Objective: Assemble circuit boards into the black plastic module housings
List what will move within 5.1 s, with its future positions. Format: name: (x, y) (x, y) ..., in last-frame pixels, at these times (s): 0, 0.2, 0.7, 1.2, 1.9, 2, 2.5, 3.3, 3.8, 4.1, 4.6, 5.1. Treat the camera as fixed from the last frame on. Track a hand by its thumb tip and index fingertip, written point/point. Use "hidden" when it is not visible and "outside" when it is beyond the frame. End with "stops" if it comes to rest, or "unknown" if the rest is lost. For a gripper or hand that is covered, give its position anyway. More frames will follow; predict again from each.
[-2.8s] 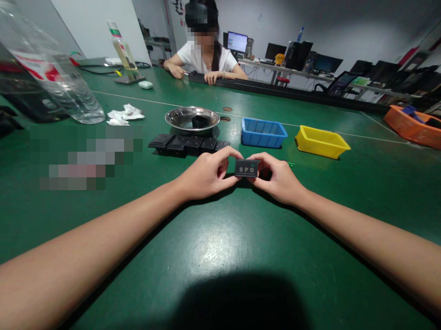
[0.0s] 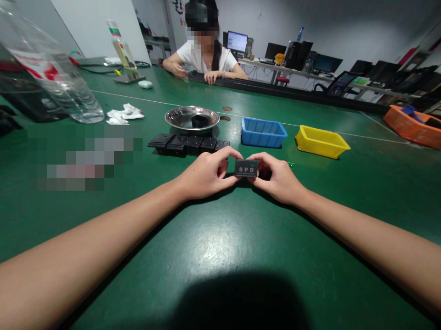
left hand: (238, 178)/(240, 164) (238, 178)/(240, 164) (238, 178)/(241, 164) (238, 178)/(241, 165) (239, 178)/(240, 164) (239, 178)/(240, 164) (245, 177)/(245, 162) (250, 179)/(251, 168) (245, 183)/(248, 173) stops
right hand: (251, 179)/(246, 165) (251, 179)/(245, 165) (251, 179)/(245, 165) (251, 179)/(246, 165) (251, 179)/(246, 165) (251, 179)/(245, 165) (251, 176)/(244, 161) (255, 182)/(249, 167) stops

